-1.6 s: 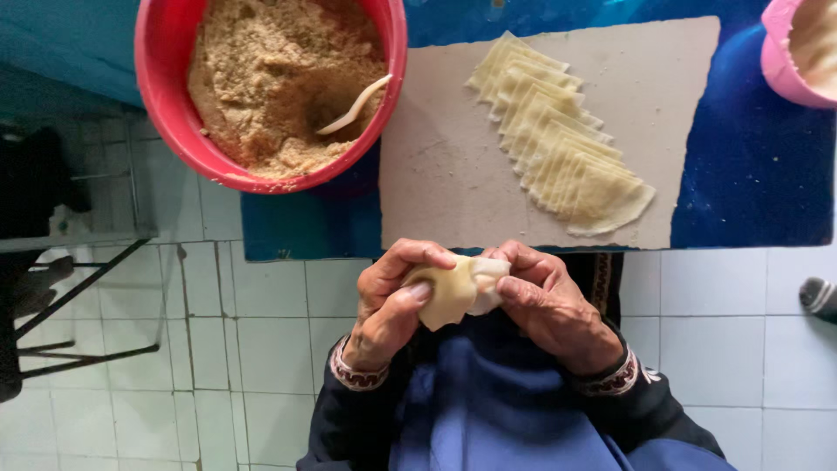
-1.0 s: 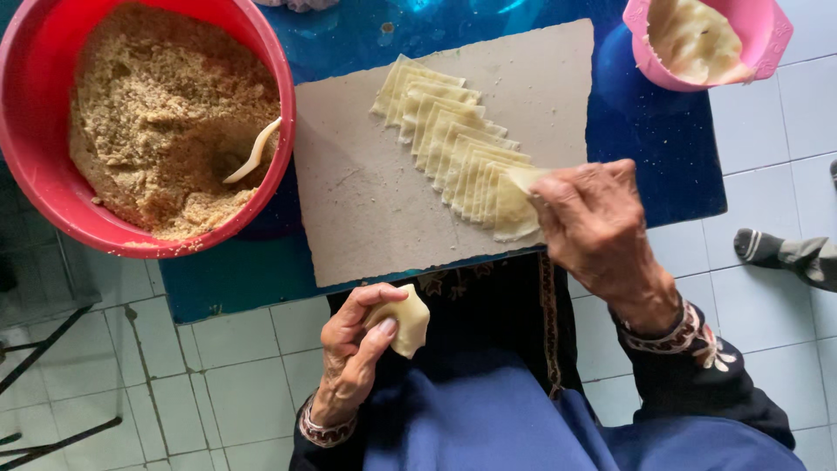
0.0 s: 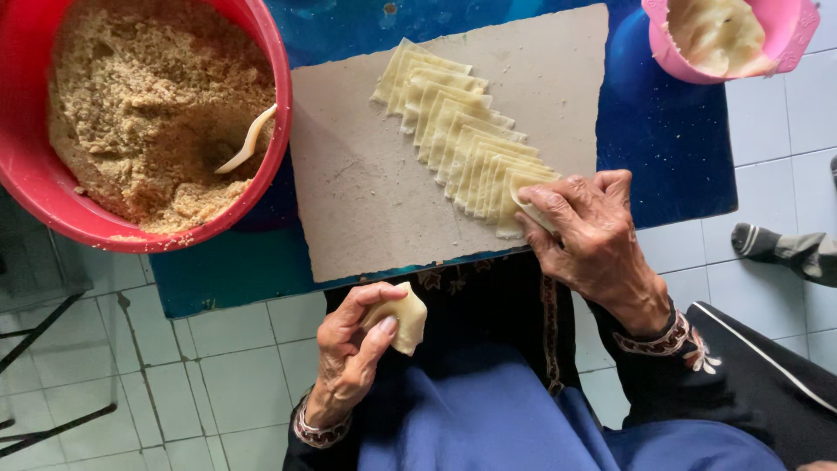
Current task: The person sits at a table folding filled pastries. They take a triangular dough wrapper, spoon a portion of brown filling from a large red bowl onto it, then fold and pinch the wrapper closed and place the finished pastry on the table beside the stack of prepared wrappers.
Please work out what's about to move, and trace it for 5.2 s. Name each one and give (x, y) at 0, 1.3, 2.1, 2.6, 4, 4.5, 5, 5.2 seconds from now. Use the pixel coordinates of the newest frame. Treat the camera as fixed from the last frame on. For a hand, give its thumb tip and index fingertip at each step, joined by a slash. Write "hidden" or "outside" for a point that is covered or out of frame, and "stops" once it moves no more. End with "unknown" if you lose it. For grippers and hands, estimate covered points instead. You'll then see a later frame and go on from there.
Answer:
pale yellow folded dough wrappers: (403, 318) (431, 293) (434, 317) (440, 293) (254, 260) stops
small whitish dough wrapper piece: (534, 207) hidden (557, 258) hidden hidden hidden hidden hidden
left hand: (391, 323)/(398, 294) (455, 321)/(425, 247) (436, 338)/(425, 283) (464, 323)/(450, 267) (418, 219)/(386, 168) (442, 237)/(406, 160) (437, 234)/(399, 170) (434, 306)/(413, 277)
right hand: (522, 218)/(522, 196) (475, 304)/(471, 283) (575, 262)/(567, 251) (461, 299)/(459, 282) (614, 119)/(678, 47) (608, 104)/(641, 67) (591, 112)/(625, 82) (590, 100)/(614, 79)

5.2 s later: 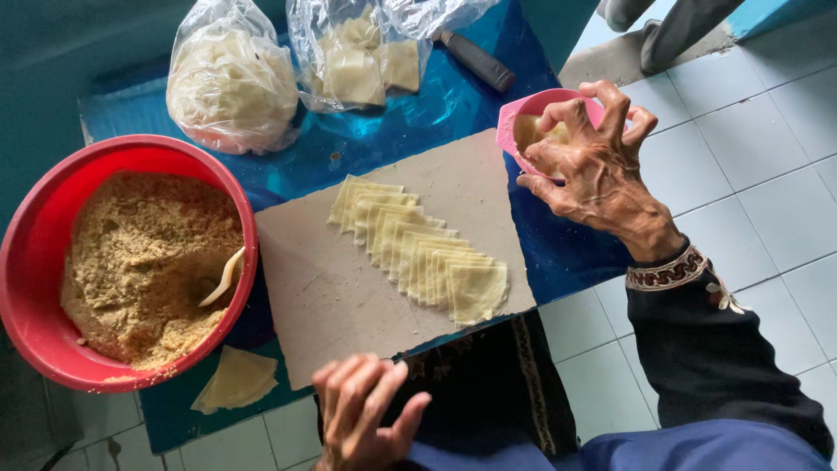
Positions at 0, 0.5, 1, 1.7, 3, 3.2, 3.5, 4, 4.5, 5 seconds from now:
left hand: (424, 399)/(396, 372) (377, 451)/(360, 434) (391, 414)/(367, 394) (444, 307)/(407, 245) (455, 311)/(412, 241) (458, 309)/(413, 239) (457, 312)/(415, 243) (458, 314)/(416, 243) (460, 314)/(418, 244) (474, 337)/(473, 290)
right hand: (522, 188)/(536, 169) (520, 194)/(545, 166) (529, 197)/(556, 161) (548, 188)/(550, 164) (579, 183)/(606, 149) (579, 196)/(597, 156) (563, 194)/(578, 168) (582, 202)/(596, 168) (570, 212)/(596, 167) (525, 266)/(523, 244)

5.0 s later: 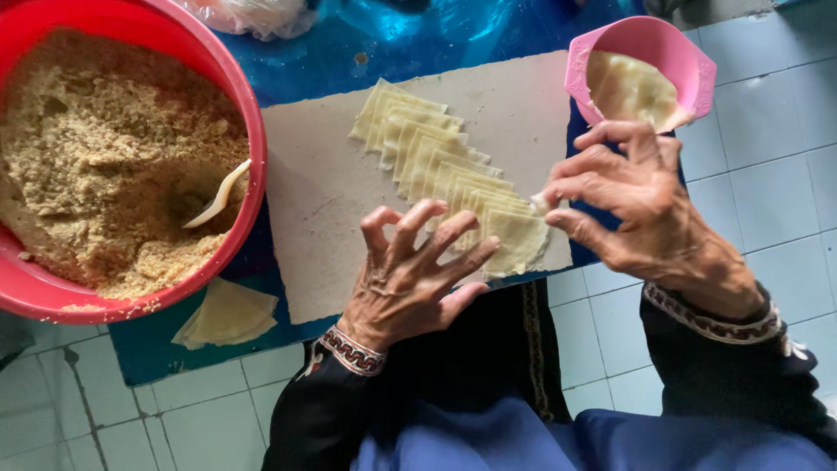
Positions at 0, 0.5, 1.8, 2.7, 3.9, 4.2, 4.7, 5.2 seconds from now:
left hand: (479, 288)/(489, 240) (486, 299)/(488, 250) (494, 308)/(501, 239) (495, 308)/(499, 243) (444, 204)/(438, 180) stops
right hand: (550, 222)/(553, 198) (495, 226)/(513, 202) (513, 205)/(527, 183) (455, 185)/(472, 146) (430, 145)/(452, 92) (421, 133)/(437, 78) (428, 73)/(430, 60) (423, 116)/(435, 98)

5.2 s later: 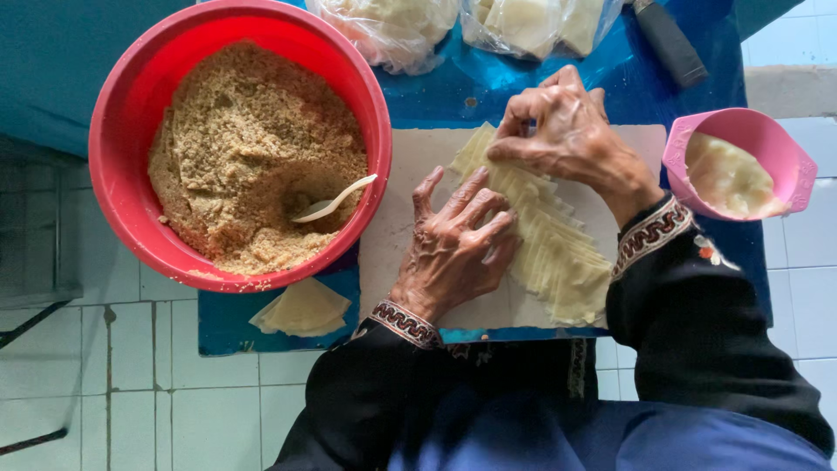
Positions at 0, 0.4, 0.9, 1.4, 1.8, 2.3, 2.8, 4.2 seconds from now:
left hand: (512, 241)/(511, 220) (513, 243)/(511, 221) (514, 239)/(511, 219) (515, 242)/(512, 219) (511, 242)/(509, 224) (512, 242)/(511, 222) (511, 240)/(509, 222) (521, 261)/(503, 217)
right hand: (499, 158)/(513, 144) (491, 125)/(513, 116) (500, 139)/(501, 132) (518, 203)/(536, 178) (493, 176)/(514, 127) (510, 150)/(529, 111) (512, 152)/(546, 107) (517, 142)/(551, 88)

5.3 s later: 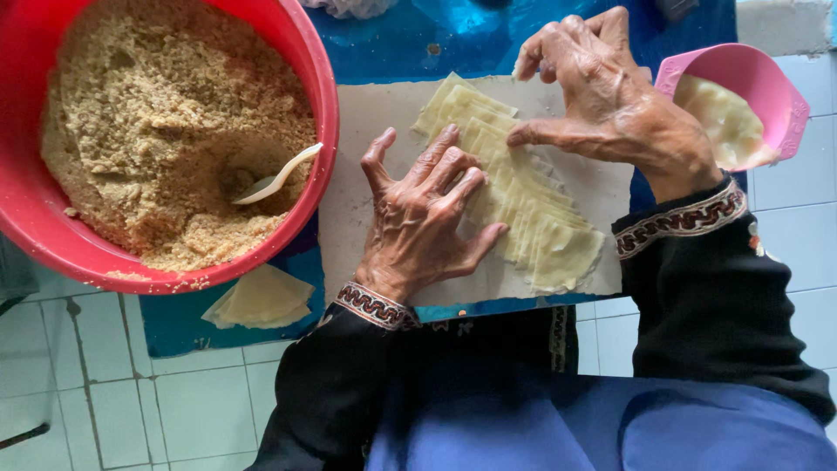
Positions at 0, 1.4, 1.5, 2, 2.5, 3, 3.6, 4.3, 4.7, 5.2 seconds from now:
left hand: (500, 226)/(483, 183) (509, 229)/(480, 184) (517, 239)/(475, 183) (514, 246)/(471, 181) (514, 245)/(472, 178) (518, 245)/(473, 176) (515, 245)/(473, 171) stops
right hand: (504, 147)/(525, 74) (556, 223)/(556, 164) (567, 241)/(570, 178) (553, 235)/(556, 162) (575, 223)/(573, 164) (520, 220)/(518, 131) (473, 142)/(509, 70) (593, 211)/(552, 195) (562, 244)/(584, 193) (539, 177)/(567, 125)

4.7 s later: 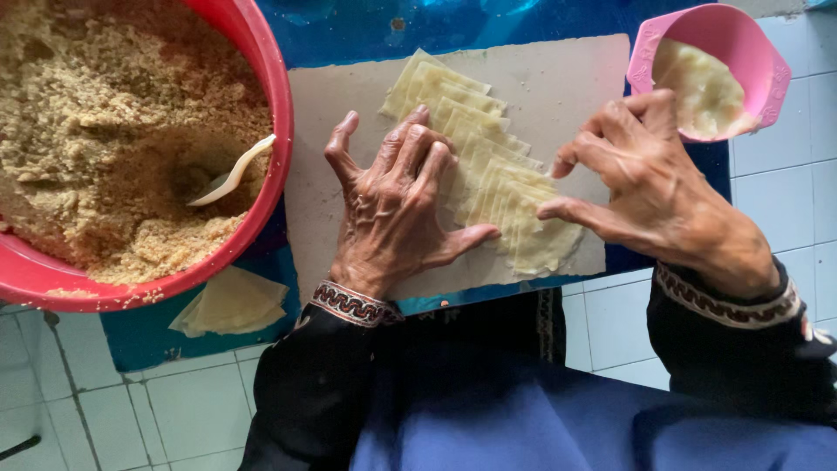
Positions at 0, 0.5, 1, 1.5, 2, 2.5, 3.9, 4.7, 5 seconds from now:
right hand: (545, 222)/(565, 168) (519, 155)/(545, 98) (500, 172)/(512, 89) (523, 223)/(525, 148) (468, 153)/(484, 76) (436, 86)/(465, 22) (492, 79)/(457, 64) (526, 112)/(486, 102) (530, 79)/(489, 67)

